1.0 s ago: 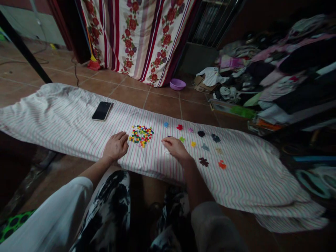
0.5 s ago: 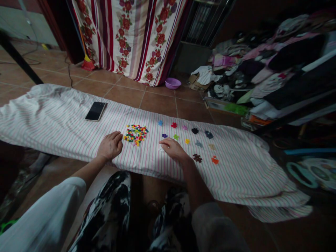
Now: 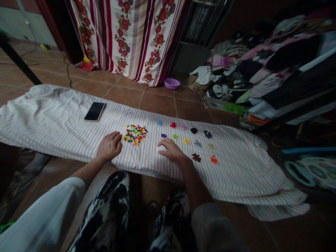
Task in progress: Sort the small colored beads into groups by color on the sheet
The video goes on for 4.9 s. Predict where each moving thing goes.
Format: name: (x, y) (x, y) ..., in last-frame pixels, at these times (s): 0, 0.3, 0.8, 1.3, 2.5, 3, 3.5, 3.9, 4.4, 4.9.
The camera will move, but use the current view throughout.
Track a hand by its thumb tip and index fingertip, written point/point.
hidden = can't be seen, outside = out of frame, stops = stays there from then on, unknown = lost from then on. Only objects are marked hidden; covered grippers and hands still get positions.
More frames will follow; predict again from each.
small white bead: hidden hidden hidden hidden hidden hidden hidden hidden (125, 129) (143, 129)
right hand: (159, 152)/(157, 148) (158, 151)/(157, 147) (149, 137)/(146, 139) (128, 133)/(126, 136) (129, 130)/(127, 131) (128, 130)/(126, 131) (124, 133)/(122, 133) (124, 133)/(123, 133) (126, 130)/(124, 131) (144, 131)/(141, 132)

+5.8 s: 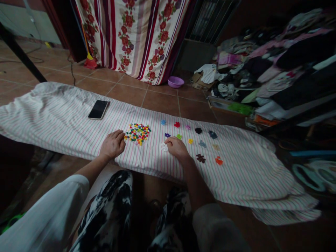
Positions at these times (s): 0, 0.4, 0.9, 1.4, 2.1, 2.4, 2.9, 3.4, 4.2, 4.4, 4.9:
small white bead: hidden hidden hidden hidden hidden hidden (149, 128) (153, 130) (164, 141) (165, 142) hidden
right hand: (170, 144)/(165, 145) (161, 146)/(158, 144) (163, 144)/(162, 147) (158, 138)/(154, 139) (151, 130)/(149, 130) (151, 130)/(149, 129) (150, 130)/(148, 130) (156, 133)/(153, 131) (169, 143)/(163, 143) (170, 143)/(164, 143) (164, 149)/(163, 143)

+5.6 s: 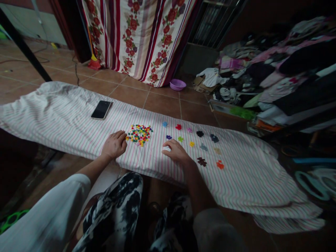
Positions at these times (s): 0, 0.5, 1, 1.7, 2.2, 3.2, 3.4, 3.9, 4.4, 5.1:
small white bead: hidden hidden hidden hidden (132, 130) (166, 144) (165, 144) hidden hidden hidden
right hand: (164, 151)/(163, 148) (163, 142)/(161, 144) (138, 134)/(134, 134) (133, 130)/(131, 130) (133, 130)/(132, 129) (170, 147)/(166, 146) (170, 147)/(164, 146) (164, 158)/(160, 148) (164, 154)/(161, 150) (166, 154)/(161, 152)

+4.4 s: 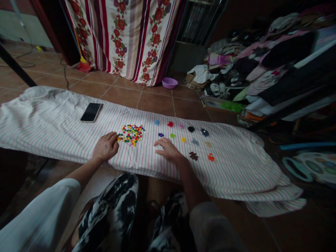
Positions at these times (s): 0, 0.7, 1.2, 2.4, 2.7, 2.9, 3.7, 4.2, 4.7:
small white bead: hidden hidden hidden hidden hidden (136, 126) (137, 126) (153, 136) (156, 144)
right hand: (157, 151)/(154, 148) (159, 151)/(154, 150) (154, 146)/(152, 147) (138, 129)/(134, 127) (138, 128)/(135, 128) (138, 128)/(136, 127) (139, 128)/(137, 127) (156, 138)/(151, 137) (159, 146)/(154, 145)

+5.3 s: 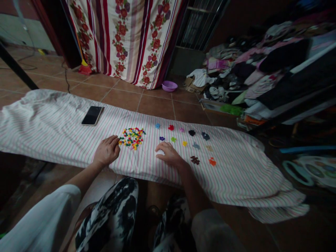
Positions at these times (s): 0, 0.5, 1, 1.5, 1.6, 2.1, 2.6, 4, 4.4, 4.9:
small white bead: hidden hidden hidden hidden hidden hidden (140, 127) (157, 140) (160, 148) hidden
right hand: (158, 156)/(156, 153) (158, 155)/(156, 153) (150, 140)/(147, 140) (146, 134)/(141, 131) (144, 134)/(139, 132) (142, 131)/(140, 128) (141, 128)/(141, 127) (160, 143)/(156, 140) (164, 150)/(159, 149) (159, 157)/(157, 150)

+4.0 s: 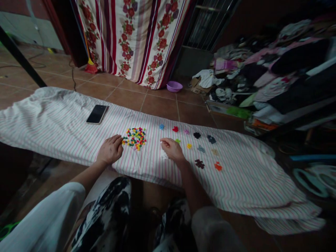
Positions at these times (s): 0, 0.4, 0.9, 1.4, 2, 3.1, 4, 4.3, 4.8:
small white bead: (161, 141) (163, 149) hidden hidden hidden hidden hidden hidden hidden
small yellow bead: hidden hidden hidden hidden (144, 144) (182, 138) (192, 146) hidden hidden
right hand: (164, 144)/(160, 141) (168, 151)/(162, 150) (162, 158)/(160, 151) (161, 152)/(160, 148) (146, 145)/(144, 143) (183, 141)/(181, 138) (196, 148)/(193, 144) (188, 142)/(186, 139) (144, 147)/(141, 146)

